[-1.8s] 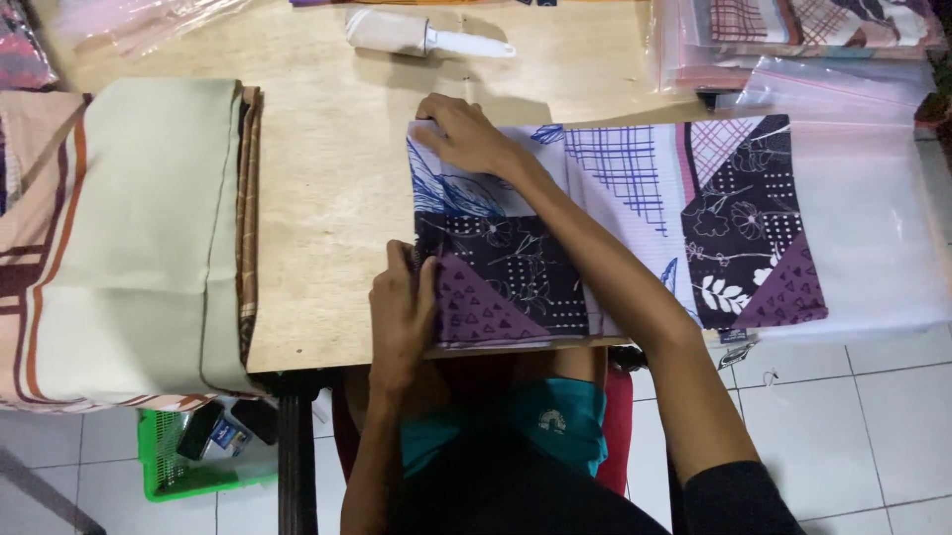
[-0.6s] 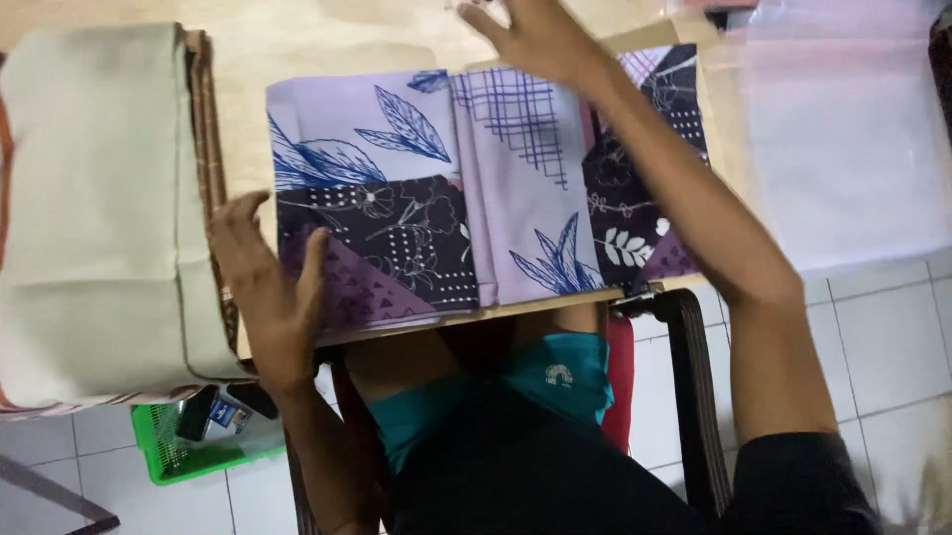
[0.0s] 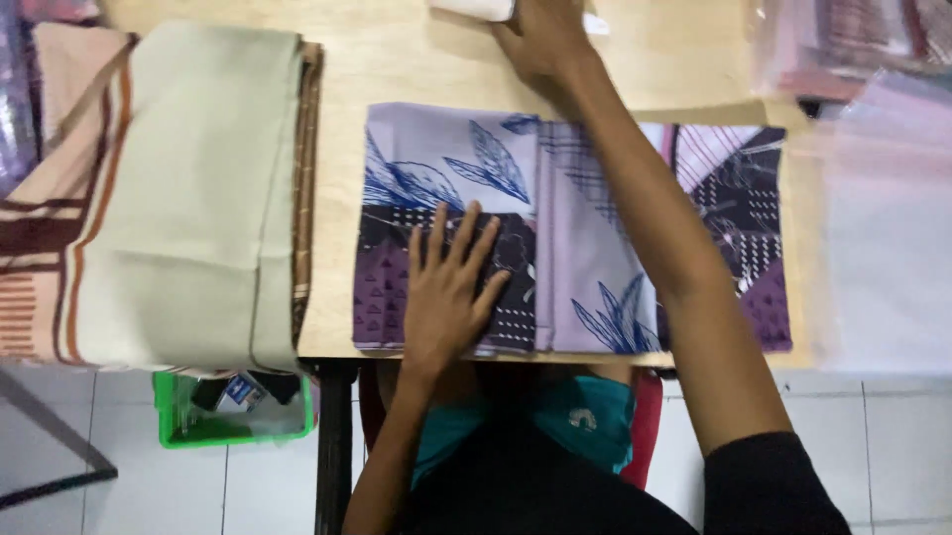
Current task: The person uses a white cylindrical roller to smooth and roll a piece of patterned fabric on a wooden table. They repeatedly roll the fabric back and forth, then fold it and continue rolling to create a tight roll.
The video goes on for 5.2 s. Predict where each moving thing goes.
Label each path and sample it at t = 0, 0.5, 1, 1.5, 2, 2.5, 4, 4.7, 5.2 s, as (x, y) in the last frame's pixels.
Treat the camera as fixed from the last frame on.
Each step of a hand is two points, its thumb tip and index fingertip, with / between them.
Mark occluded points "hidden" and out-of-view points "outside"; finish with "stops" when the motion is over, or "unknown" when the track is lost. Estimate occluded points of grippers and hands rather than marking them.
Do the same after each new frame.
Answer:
white lint roller: (494, 7) (447, 26) (414, 127) (409, 95) (412, 146) (531, 124) (408, 107) (384, 116) (396, 210)
left hand: (510, 272)/(497, 214) (474, 293)/(474, 220) (446, 331)/(453, 258) (444, 337)/(451, 261) (387, 155)/(378, 103) (415, 162)/(393, 112) (458, 390)/(481, 309) (424, 355)/(443, 269) (420, 147)/(420, 135)
right hand: (492, 21)/(508, 23) (498, 90)/(508, 67) (454, 147)/(452, 123) (443, 142)/(449, 118) (419, 215)/(414, 207) (504, 185)/(498, 183) (454, 132)/(451, 113) (435, 145)/(426, 119) (458, 225)/(440, 207)

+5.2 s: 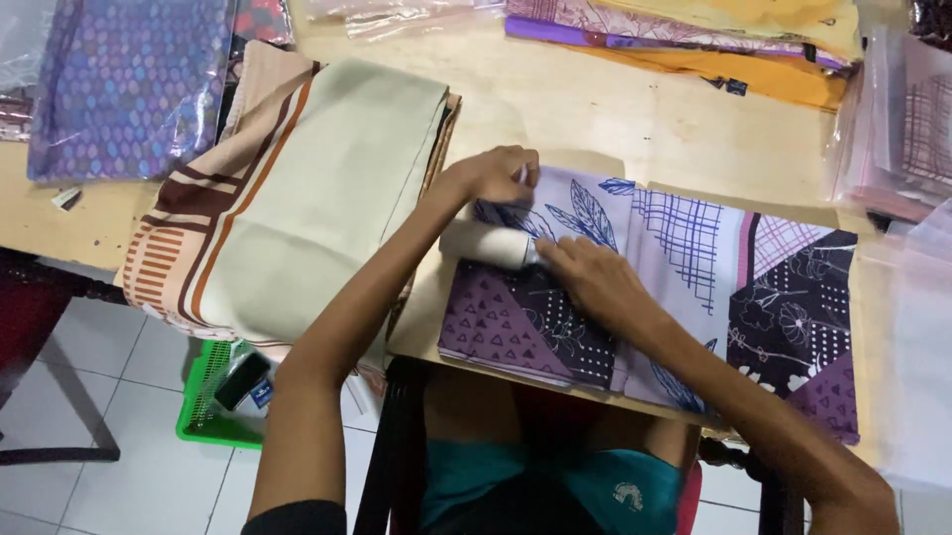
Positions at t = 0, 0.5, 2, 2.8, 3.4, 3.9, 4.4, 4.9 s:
white lint roller: (501, 247) (486, 349) (602, 378) (621, 306) (620, 219) (612, 261) (634, 166) (593, 198)
left hand: (530, 198)/(531, 189) (528, 202)/(526, 185) (507, 299)/(511, 252) (581, 440)/(628, 388) (590, 436)/(630, 384) (595, 420)/(633, 344) (603, 431)/(636, 339) (578, 299)/(583, 265)
right hand: (556, 269)/(540, 251) (550, 377)/(524, 351) (576, 442)/(561, 450) (664, 346)/(650, 318) (660, 239)/(655, 223) (657, 279)/(648, 265) (662, 194)/(663, 182) (610, 261)/(598, 243)

